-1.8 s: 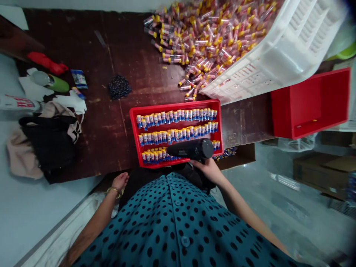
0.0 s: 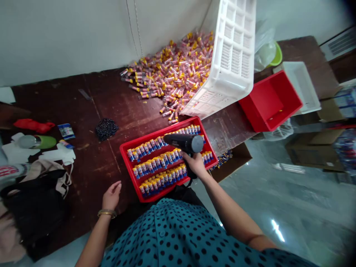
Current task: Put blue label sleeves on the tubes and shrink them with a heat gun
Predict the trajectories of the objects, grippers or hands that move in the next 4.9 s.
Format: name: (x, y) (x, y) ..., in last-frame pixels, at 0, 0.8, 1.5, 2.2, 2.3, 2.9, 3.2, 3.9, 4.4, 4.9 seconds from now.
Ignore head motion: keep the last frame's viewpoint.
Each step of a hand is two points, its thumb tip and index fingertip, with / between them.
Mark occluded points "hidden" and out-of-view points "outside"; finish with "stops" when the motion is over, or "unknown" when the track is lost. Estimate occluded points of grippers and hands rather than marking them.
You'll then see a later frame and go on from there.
black heat gun: (187, 144) (219, 138) (229, 159) (185, 184) (181, 187) (199, 200) (244, 182) (219, 166) (223, 144) (210, 138)
bunch of blue-sleeved tubes with yellow caps: (164, 159) (164, 159) (164, 159) (164, 159) (164, 159) (164, 159) (164, 159) (170, 158) (172, 152) (175, 149)
left hand: (121, 184)/(121, 182) (126, 190)/(126, 189) (124, 195)/(124, 194) (124, 206)/(123, 205) (123, 207)/(123, 206) (126, 204)/(126, 203) (124, 188)/(124, 184) (161, 153)/(158, 146) (176, 152)/(176, 145) (150, 151)/(150, 147)
right hand: (182, 152)/(182, 152) (213, 142)/(212, 140) (221, 164)/(220, 168) (181, 196)/(182, 194) (177, 199)/(177, 196) (200, 211)/(200, 207) (232, 185)/(231, 188) (211, 173)/(211, 178) (217, 150)/(214, 151) (206, 145)/(205, 142)

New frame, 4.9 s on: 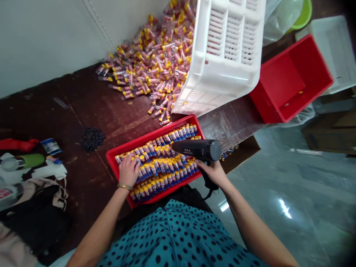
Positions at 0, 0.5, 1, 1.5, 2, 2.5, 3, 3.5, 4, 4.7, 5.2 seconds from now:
black heat gun: (201, 150) (194, 138) (171, 148) (153, 150) (154, 153) (173, 147) (223, 145) (213, 139) (236, 146) (223, 140) (224, 139)
bunch of blue-sleeved tubes with yellow caps: (161, 164) (158, 165) (153, 171) (149, 173) (152, 172) (149, 175) (161, 162) (165, 160) (165, 157) (168, 155) (165, 158)
left hand: (138, 164)/(139, 158) (154, 153)/(153, 146) (115, 180)/(112, 174) (122, 171)/(123, 163) (137, 176)/(135, 167) (122, 179)/(121, 173) (180, 141)/(181, 132) (151, 146)/(151, 142) (194, 133)/(200, 128) (150, 148)/(151, 140) (172, 153)/(176, 150)
right hand: (196, 161)/(196, 154) (187, 150)/(188, 145) (169, 161)/(170, 161) (150, 162)/(155, 162) (150, 168)/(154, 166) (168, 159)/(170, 153) (213, 152)/(213, 150) (209, 147)/(206, 144) (226, 152)/(223, 153) (215, 147)/(213, 148) (215, 146)/(213, 144)

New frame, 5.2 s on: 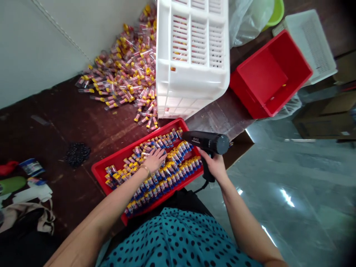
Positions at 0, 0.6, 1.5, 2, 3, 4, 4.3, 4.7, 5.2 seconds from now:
black heat gun: (209, 142) (204, 144) (194, 149) (213, 141) (204, 154) (189, 173) (189, 181) (203, 186) (203, 188)
left hand: (162, 161)/(166, 156) (139, 164)/(135, 153) (149, 156)/(145, 148) (168, 149)/(171, 143) (146, 158)/(136, 153) (139, 170)/(146, 164) (134, 172)/(140, 163) (145, 156)/(151, 150) (126, 193)/(129, 185)
right hand: (200, 150)/(200, 148) (197, 153)/(196, 149) (188, 159)/(188, 153) (204, 150)/(204, 146) (194, 164)/(197, 156) (180, 187)/(184, 180) (182, 194)/(185, 194) (193, 197)/(194, 196) (194, 200)/(195, 195)

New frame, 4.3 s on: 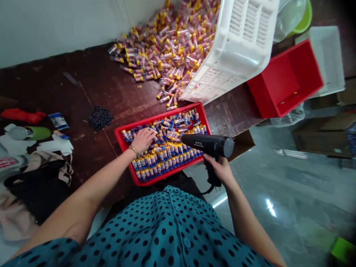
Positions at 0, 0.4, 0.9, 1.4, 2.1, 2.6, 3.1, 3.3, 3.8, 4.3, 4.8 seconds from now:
black heat gun: (212, 145) (223, 151) (221, 155) (222, 153) (245, 138) (229, 122) (234, 118) (254, 125) (245, 130) (243, 130) (241, 122)
bunch of blue-sleeved tubes with yellow caps: (165, 144) (164, 143) (165, 143) (165, 142) (171, 141) (176, 139) (179, 138) (176, 139) (173, 138) (175, 138) (172, 141)
left hand: (152, 141)/(158, 136) (163, 130)/(168, 126) (144, 157)/(147, 151) (171, 175)/(175, 174) (177, 131)/(178, 126) (167, 142)/(166, 135) (175, 140)/(175, 135) (202, 131)/(203, 126) (196, 144)/(201, 139) (177, 129)/(176, 125) (181, 149)/(180, 142)
right hand: (205, 154)/(205, 158) (214, 158)/(212, 161) (213, 163)/(211, 163) (215, 159)/(212, 163) (242, 146)/(235, 148) (229, 130)/(222, 130) (232, 125)/(225, 128) (247, 130)/(242, 135) (243, 135)/(236, 137) (242, 137)/(236, 138) (239, 130)/(232, 130)

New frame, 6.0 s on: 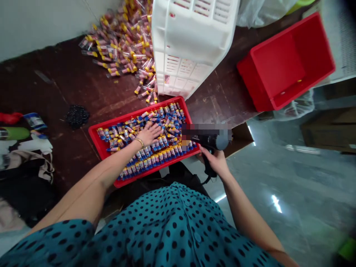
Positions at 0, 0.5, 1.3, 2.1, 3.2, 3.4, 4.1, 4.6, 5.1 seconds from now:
black heat gun: (210, 139) (206, 146) (192, 151) (197, 147) (184, 158) (173, 160) (172, 160) (163, 162) (170, 161)
bunch of blue-sleeved tubes with yellow caps: (147, 139) (144, 140) (139, 144) (138, 144) hidden hidden (132, 151) (134, 149) (133, 147)
left hand: (158, 139)/(163, 132) (159, 143)/(169, 138) (136, 166)/(137, 158) (162, 148)/(160, 141) unknown
right hand: (202, 147)/(201, 149) (197, 155)/(197, 157) (183, 159)/(183, 162) (186, 154)/(187, 152) (177, 169)/(179, 170) (168, 171)/(172, 173) (165, 172)/(169, 176) (153, 175)/(159, 177) (163, 172)/(167, 174)

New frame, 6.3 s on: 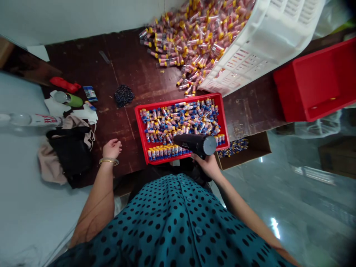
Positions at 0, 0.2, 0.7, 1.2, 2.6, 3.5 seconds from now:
black heat gun: (199, 145) (180, 145) (221, 144) (210, 150) (246, 151) (252, 129)
bunch of blue-sleeved tubes with yellow caps: (181, 127) (181, 127) (180, 125) (188, 124) (201, 119) (213, 119)
left hand: (120, 142)/(119, 140) (118, 143)/(117, 140) (165, 140)/(165, 140) (172, 108)/(174, 109) (202, 143)/(208, 141) (190, 125)/(195, 123)
right hand: (190, 155)/(191, 157) (179, 157)/(181, 158) (210, 153)/(210, 156) (205, 158)/(205, 162) (237, 154)/(232, 157) (249, 135)/(243, 133)

